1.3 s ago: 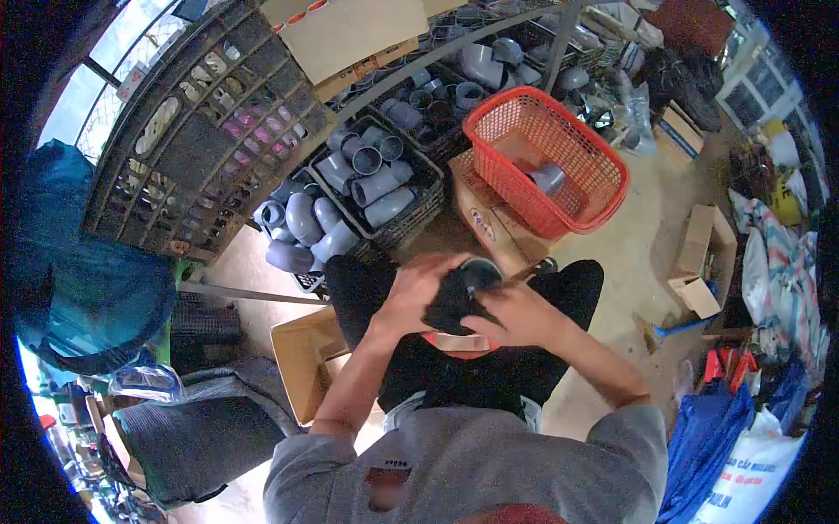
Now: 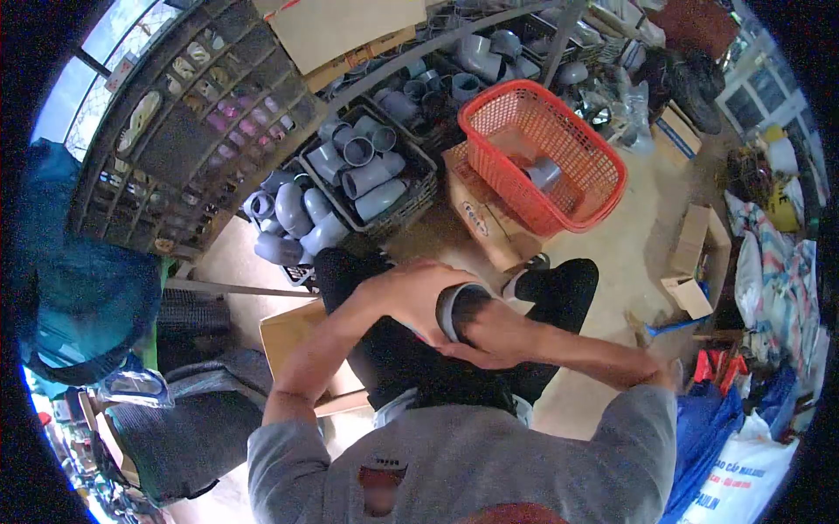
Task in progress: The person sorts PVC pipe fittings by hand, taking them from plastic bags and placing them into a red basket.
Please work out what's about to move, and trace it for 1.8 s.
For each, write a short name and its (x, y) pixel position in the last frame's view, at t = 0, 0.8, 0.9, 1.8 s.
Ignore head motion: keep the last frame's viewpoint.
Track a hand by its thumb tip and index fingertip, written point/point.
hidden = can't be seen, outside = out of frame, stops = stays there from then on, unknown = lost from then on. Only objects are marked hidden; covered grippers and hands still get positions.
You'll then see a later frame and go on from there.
grey PVC pipe fitting: (456, 310) (464, 264) (455, 280) (574, 190)
black cloth: (469, 308) (444, 280) (437, 297) hidden
left hand: (443, 352)/(476, 297) (457, 291)/(453, 233) (449, 312)/(450, 251) (355, 246)/(355, 240)
right hand: (449, 365)/(445, 332) (444, 283)/(449, 271) (435, 317)/(448, 293) (578, 195)/(585, 182)

